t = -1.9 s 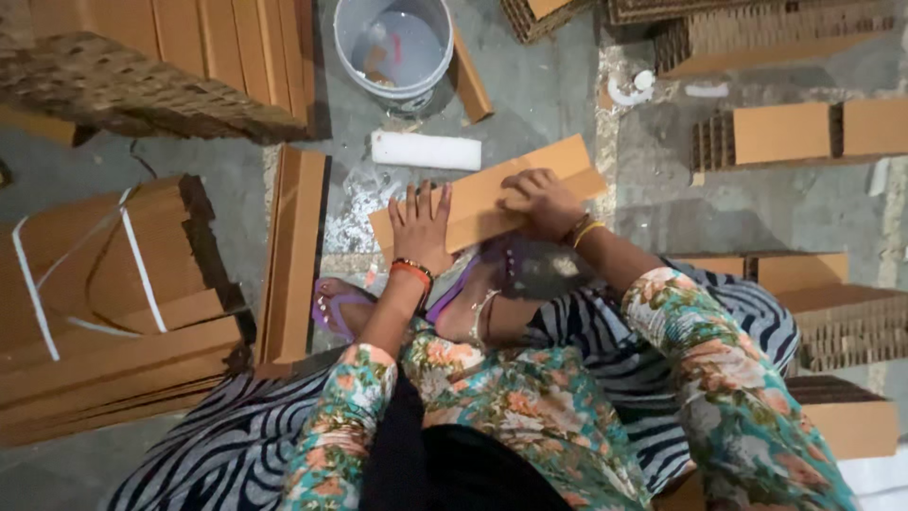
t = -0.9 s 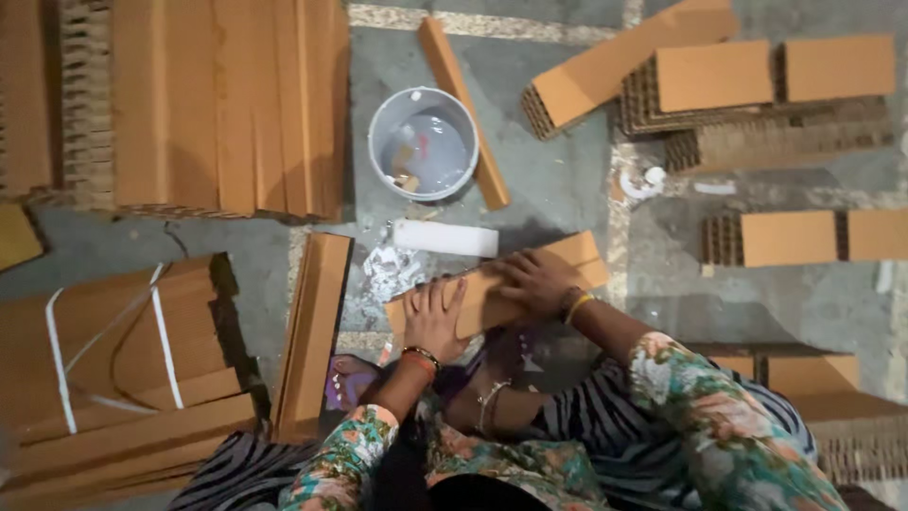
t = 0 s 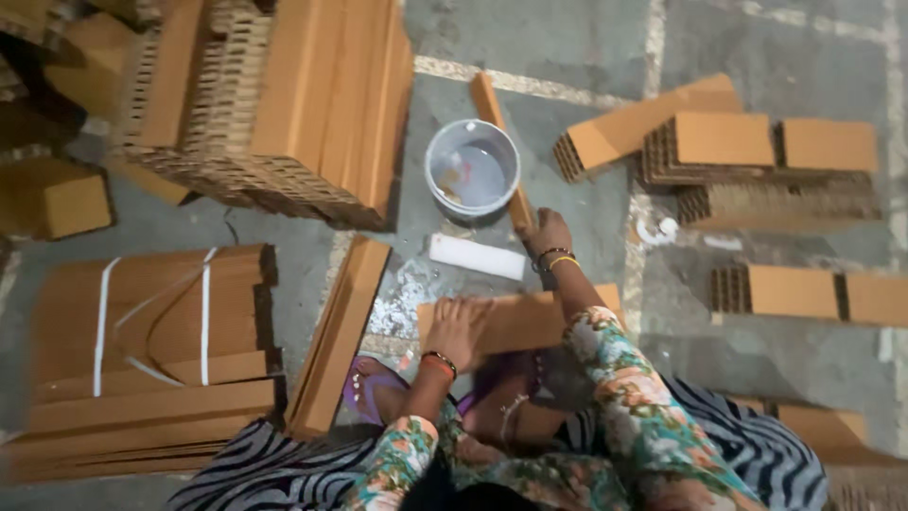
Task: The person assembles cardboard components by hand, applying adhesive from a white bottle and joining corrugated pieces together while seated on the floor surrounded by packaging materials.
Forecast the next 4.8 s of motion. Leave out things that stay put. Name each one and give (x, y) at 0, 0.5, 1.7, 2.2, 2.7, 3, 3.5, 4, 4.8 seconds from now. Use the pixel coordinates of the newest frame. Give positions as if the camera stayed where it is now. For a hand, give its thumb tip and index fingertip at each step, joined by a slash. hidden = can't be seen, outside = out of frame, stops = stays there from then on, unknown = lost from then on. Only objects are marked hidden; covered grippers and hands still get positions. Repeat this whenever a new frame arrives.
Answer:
brown cardboard edge strip: (506, 150) (551, 177) (514, 295) (526, 305) (527, 294) (527, 301) (531, 306) (526, 309) (525, 301)
left hand: (479, 340)/(494, 298) (481, 314)/(499, 286) (380, 311)/(378, 309) (467, 366)/(449, 289) (458, 349)/(452, 286) (457, 350)/(452, 294) (410, 304)/(403, 285) (418, 318)/(414, 295) (392, 301)/(422, 294)
right hand: (520, 224)/(540, 210) (584, 246)/(572, 232) (561, 303)/(532, 272) (561, 333)/(544, 277) (552, 317)/(545, 277) (551, 327)/(547, 287) (619, 270)/(614, 265) (616, 284)/(595, 286) (624, 272)/(591, 279)

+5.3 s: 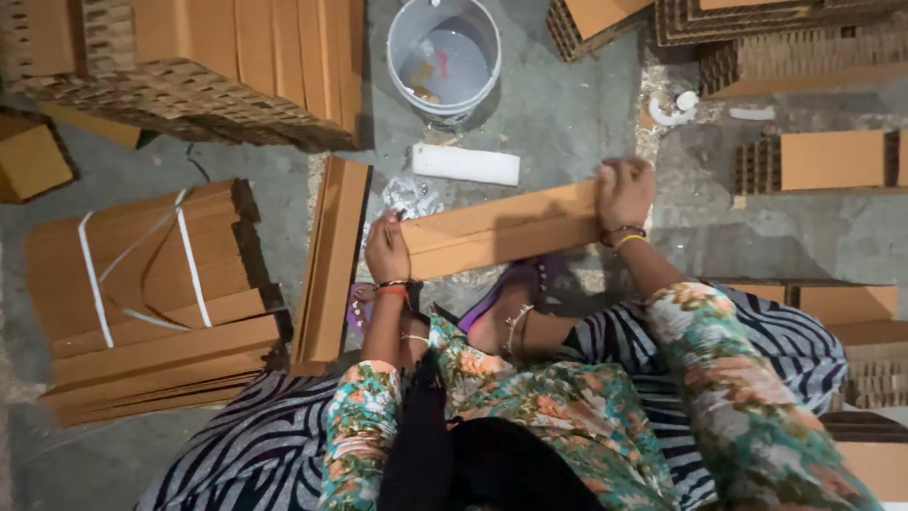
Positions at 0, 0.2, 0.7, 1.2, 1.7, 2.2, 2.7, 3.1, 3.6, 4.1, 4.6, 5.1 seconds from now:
honeycomb cardboard block: (505, 236) (507, 237) (487, 220) (489, 218) (494, 228) (493, 217) (486, 229) (493, 225) (489, 219) (485, 223) (485, 216) (483, 228)
brown cardboard edge strip: (502, 214) (505, 216) (485, 198) (489, 197) (491, 206) (491, 197) (483, 210) (489, 202) (486, 197) (481, 203) (483, 196) (480, 209)
left hand: (393, 219)/(394, 212) (432, 232)/(423, 212) (454, 221)/(452, 186) (471, 229)/(456, 185) (456, 260)/(419, 201) (426, 243)/(410, 202) (441, 263)/(408, 208) (472, 250)/(457, 192) (463, 232)/(455, 184) (439, 256)/(429, 193) (425, 257)/(411, 194) (426, 265)/(412, 206)
right hand: (594, 176)/(595, 169) (514, 227)/(522, 194) (481, 242)/(464, 187) (485, 242)/(471, 194) (548, 245)/(536, 178) (557, 234)/(543, 168) (549, 244)/(536, 175) (478, 250)/(469, 190) (481, 236)/(467, 184) (510, 237)/(498, 182) (554, 226)/(534, 163) (552, 237)/(536, 173)

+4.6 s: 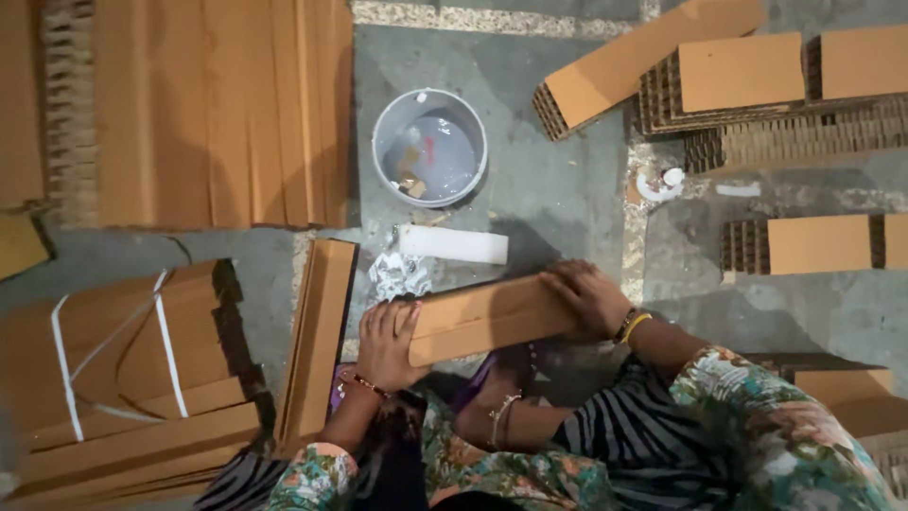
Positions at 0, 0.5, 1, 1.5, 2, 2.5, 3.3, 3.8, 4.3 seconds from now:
left hand: (430, 362)/(418, 303) (431, 371)/(418, 315) (471, 351)/(452, 291) (470, 338)/(454, 282) (449, 355)/(441, 299) (394, 360)/(391, 302) (434, 362)/(410, 297) (457, 341)/(432, 286) (457, 341)/(437, 285)
right hand: (563, 330)/(543, 270) (561, 343)/(546, 281) (477, 353)/(463, 292) (483, 344)/(463, 281) (523, 343)/(510, 287) (589, 326)/(551, 265) (508, 348)/(503, 286) (468, 346)/(457, 283) (469, 345)/(462, 285)

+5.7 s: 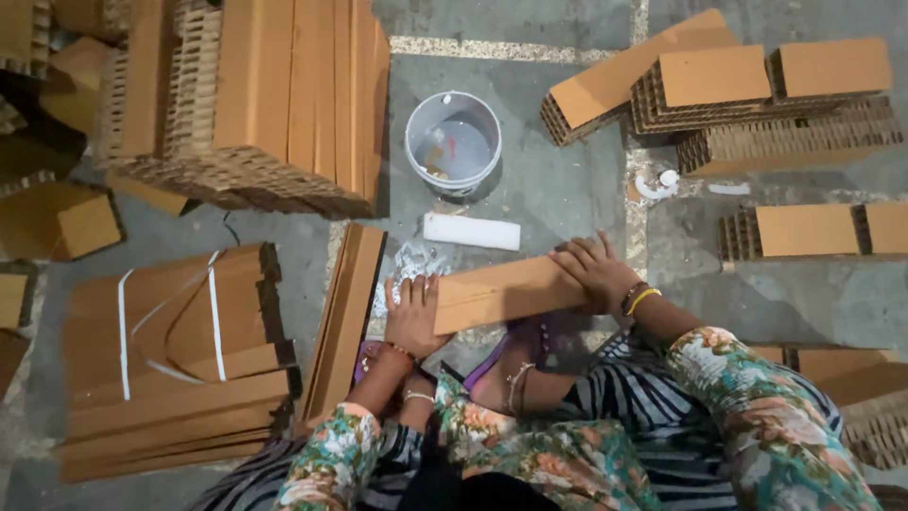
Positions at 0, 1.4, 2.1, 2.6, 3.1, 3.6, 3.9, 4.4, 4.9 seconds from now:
honeycomb cardboard block: (508, 297) (505, 297) (508, 289) (506, 297) (505, 292) (501, 295) (508, 300) (501, 294) (492, 251)
brown cardboard edge strip: (505, 277) (502, 275) (506, 271) (503, 279) (501, 271) (497, 277) (505, 281) (497, 275) (489, 230)
left hand: (455, 329)/(431, 274) (469, 327)/(446, 274) (446, 309)/(429, 262) (457, 334)/(431, 276) (476, 319)/(464, 263) (478, 329)/(464, 270) (469, 326)/(467, 270) (412, 338)/(422, 272) (398, 276)/(415, 221)
right hand: (573, 311)/(548, 252) (513, 308)/(498, 260) (583, 305)/(558, 244) (572, 306)/(551, 250) (488, 308)/(475, 259) (484, 317)/(471, 267) (517, 309)/(492, 266) (580, 300)/(561, 241) (583, 262)/(564, 208)

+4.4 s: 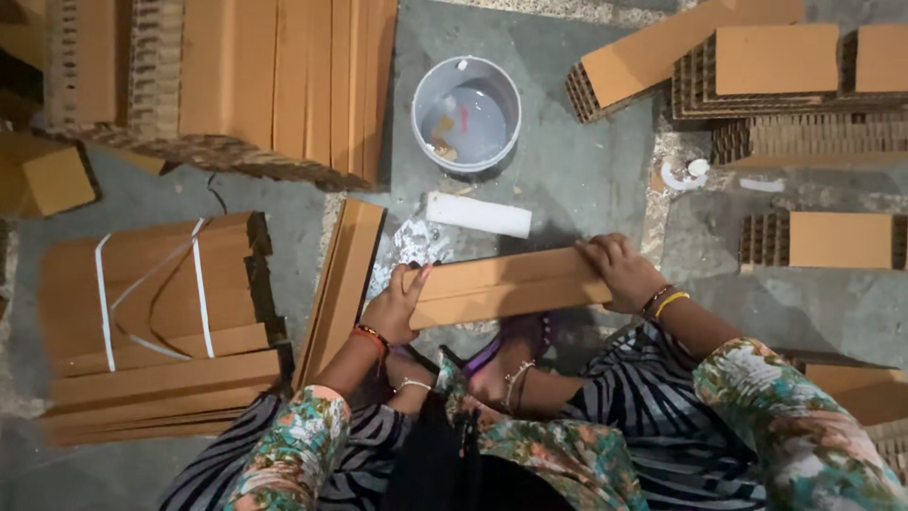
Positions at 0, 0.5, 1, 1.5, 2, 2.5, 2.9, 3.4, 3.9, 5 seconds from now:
honeycomb cardboard block: (511, 292) (505, 247) (553, 254) (562, 252) (561, 269) (561, 257) (561, 259) (564, 269) (560, 263) (566, 253)
brown cardboard edge strip: (508, 271) (504, 224) (553, 242) (562, 271) (559, 290) (559, 278) (558, 279) (562, 289) (557, 283) (563, 274)
left hand: (414, 330)/(428, 264) (402, 267)/(423, 210) (451, 283)/(476, 248) (477, 232)/(463, 229) (465, 218)/(459, 230) (485, 212)/(471, 215) (545, 226)/(535, 226) (548, 234)/(538, 231) (467, 215)/(459, 223) (566, 221)/(552, 223)
right hand: (594, 302)/(581, 240) (602, 263)/(589, 205) (632, 241)/(651, 202) (665, 228)/(671, 225) (672, 247)/(673, 250) (641, 233)/(664, 219) (547, 227)/(557, 219) (550, 231)/(559, 228) (643, 236)/(649, 232) (563, 219)/(571, 216)

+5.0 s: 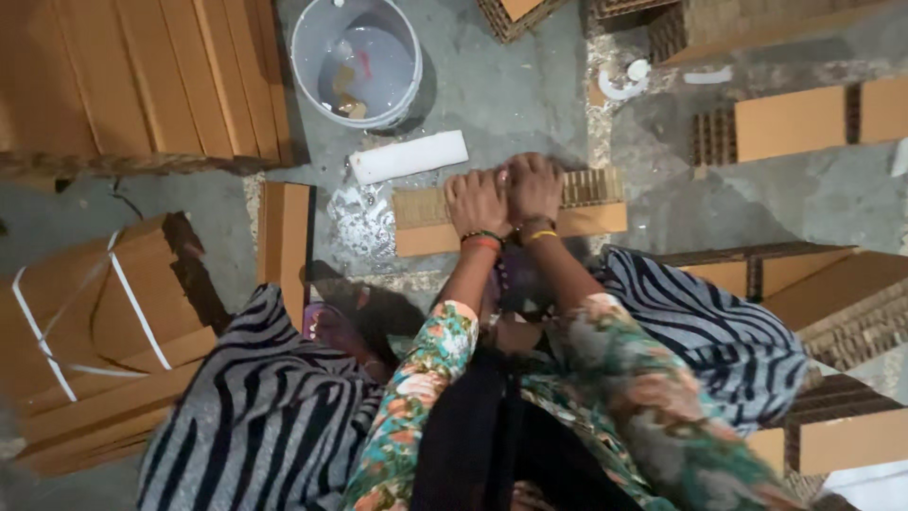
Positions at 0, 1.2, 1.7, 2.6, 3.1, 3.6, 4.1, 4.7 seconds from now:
honeycomb cardboard block: (509, 207) (511, 221) (512, 216) (508, 210) (512, 213) (511, 229) (512, 210) (522, 219)
brown cardboard edge strip: (511, 230) (513, 242) (514, 237) (511, 230) (513, 231) (512, 248) (514, 230) (523, 198)
left hand: (502, 174)/(491, 178) (408, 189)/(403, 192) (417, 182)/(412, 191) (497, 179)/(488, 179) (465, 188)/(453, 187) (399, 204)/(398, 215) (399, 191)/(410, 215) (399, 185)/(406, 204)
right hand: (500, 172)/(509, 167) (608, 160)/(617, 166) (608, 159)/(610, 159) (503, 171)/(510, 173) (543, 184)/(546, 175) (609, 175)/(609, 180) (610, 156)/(618, 168) (637, 161)/(645, 174)

